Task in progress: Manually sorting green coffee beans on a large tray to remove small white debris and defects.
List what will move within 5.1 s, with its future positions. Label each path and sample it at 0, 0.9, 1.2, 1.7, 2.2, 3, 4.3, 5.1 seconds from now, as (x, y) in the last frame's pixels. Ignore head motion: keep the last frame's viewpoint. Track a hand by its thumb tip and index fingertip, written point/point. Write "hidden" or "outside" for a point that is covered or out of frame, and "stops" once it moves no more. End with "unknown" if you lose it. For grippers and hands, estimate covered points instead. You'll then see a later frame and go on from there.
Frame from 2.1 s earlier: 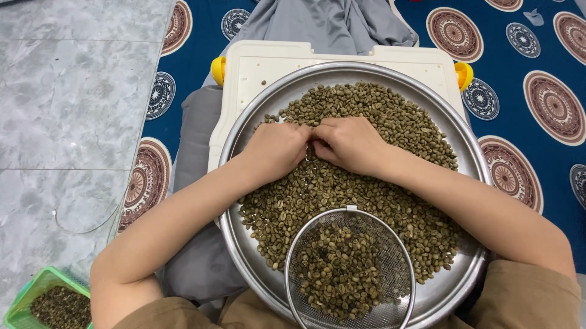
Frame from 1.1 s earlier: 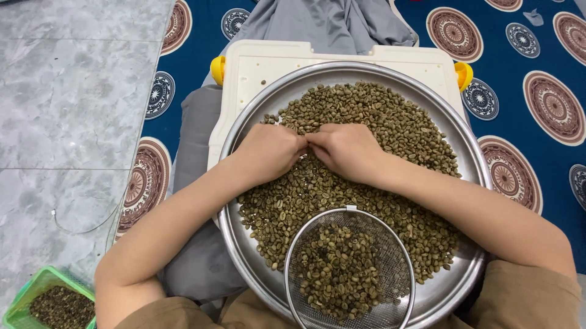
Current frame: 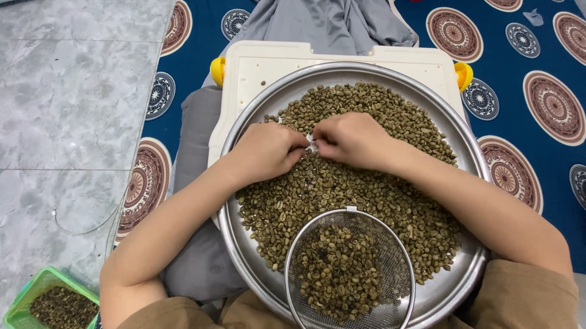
left hand: (298, 150)/(301, 148) (299, 138)/(305, 140) (303, 138)/(306, 140) (309, 125)/(311, 129) (318, 128)/(320, 135) (320, 139)/(323, 139) (317, 143)/(322, 140) (309, 139)/(314, 135)
right hand: (319, 141)/(323, 142) (334, 133)/(329, 135) (338, 145)/(328, 140) (333, 133)/(328, 136) (340, 139)/(333, 138) (342, 144)/(339, 141) (341, 143)/(337, 137) (342, 148)/(341, 145)

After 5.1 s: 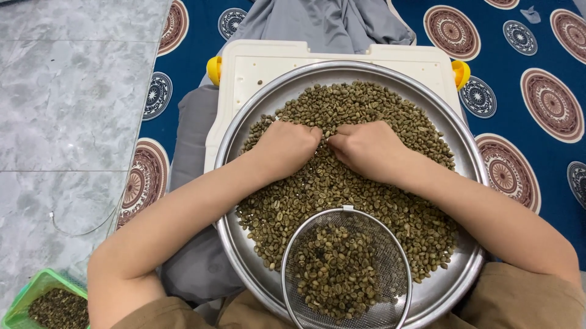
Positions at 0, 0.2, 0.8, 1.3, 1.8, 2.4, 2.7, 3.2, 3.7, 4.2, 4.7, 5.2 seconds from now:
left hand: (306, 138)/(310, 134) (306, 133)/(310, 131) (309, 134)/(315, 142) (315, 135)/(312, 139) (295, 151)/(299, 148) (291, 122)/(294, 129) (296, 138)/(299, 141) (301, 142)/(302, 142) (307, 132)/(305, 133) (298, 138)/(301, 142) (297, 137)/(302, 136) (299, 123)/(304, 133)
right hand: (339, 147)/(337, 144) (337, 141)/(334, 143) (343, 146)/(339, 142) (337, 141)/(335, 144) (337, 150)/(334, 147) (355, 105)/(344, 109) (333, 129)/(325, 136) (327, 145)/(319, 141) (328, 132)/(323, 138) (327, 143)/(316, 138) (325, 140)/(329, 140) (348, 108)/(336, 118)

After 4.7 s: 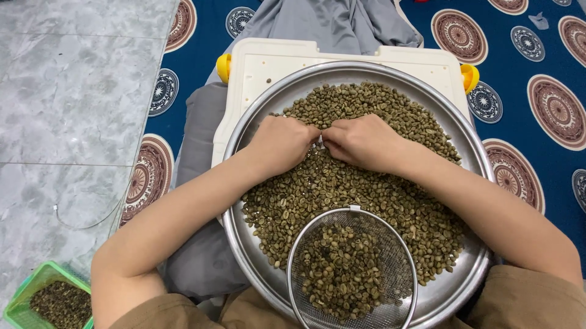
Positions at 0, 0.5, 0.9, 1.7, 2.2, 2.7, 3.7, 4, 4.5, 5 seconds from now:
left hand: (305, 136)/(309, 135) (307, 122)/(312, 132) (314, 128)/(317, 137) (312, 136)/(314, 134) (314, 134)/(315, 129) (304, 114)/(310, 117) (311, 134)/(314, 136) (317, 124)/(320, 130) (303, 140)/(309, 140) (309, 146)/(307, 141)
right hand: (333, 140)/(337, 140) (357, 109)/(345, 118) (343, 138)/(338, 135) (338, 138)/(331, 130) (336, 139)/(337, 135) (347, 122)/(335, 130) (350, 124)/(340, 135) (337, 141)/(332, 137) (348, 116)/(336, 123) (332, 143)/(326, 142)

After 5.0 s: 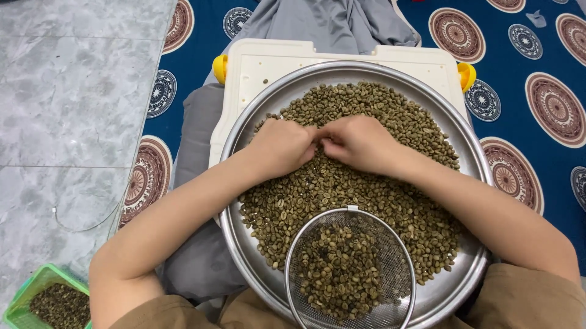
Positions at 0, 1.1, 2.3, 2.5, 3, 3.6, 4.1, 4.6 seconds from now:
left hand: (307, 146)/(305, 140) (307, 138)/(313, 136) (317, 124)/(321, 133) (320, 122)/(320, 130) (321, 134)/(324, 133) (324, 111)/(326, 112) (309, 112)/(315, 125) (313, 131)/(316, 135)
right hand: (329, 143)/(323, 141) (336, 136)/(328, 134) (343, 129)/(337, 125) (346, 128)/(339, 125) (341, 138)/(336, 131) (357, 102)/(348, 110) (341, 135)/(334, 131) (356, 104)/(346, 110)

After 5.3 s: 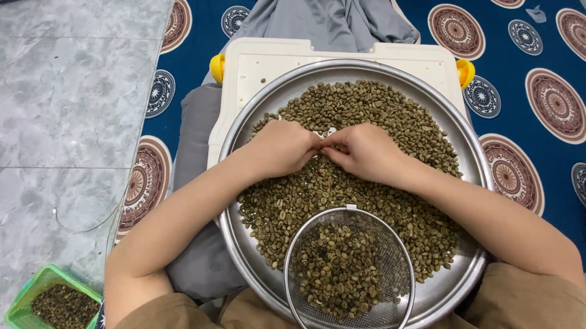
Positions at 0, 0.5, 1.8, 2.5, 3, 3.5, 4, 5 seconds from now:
left hand: (310, 149)/(312, 148) (302, 112)/(306, 122) (309, 150)/(312, 141) (312, 148)/(310, 147) (314, 125)/(317, 127) (295, 122)/(298, 129) (310, 141)/(315, 140) (355, 296)/(374, 286)
right hand: (331, 150)/(324, 146) (334, 144)/(327, 141) (335, 145)/(325, 141) (331, 151)/(329, 147) (338, 144)/(333, 140) (331, 140)/(323, 139) (353, 99)/(347, 104) (333, 144)/(327, 135)

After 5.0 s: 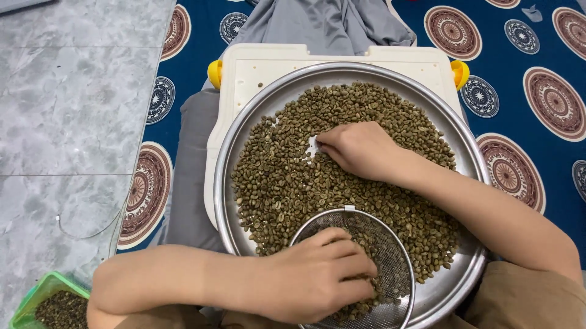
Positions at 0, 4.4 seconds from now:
left hand: (349, 299)/(368, 289) outside

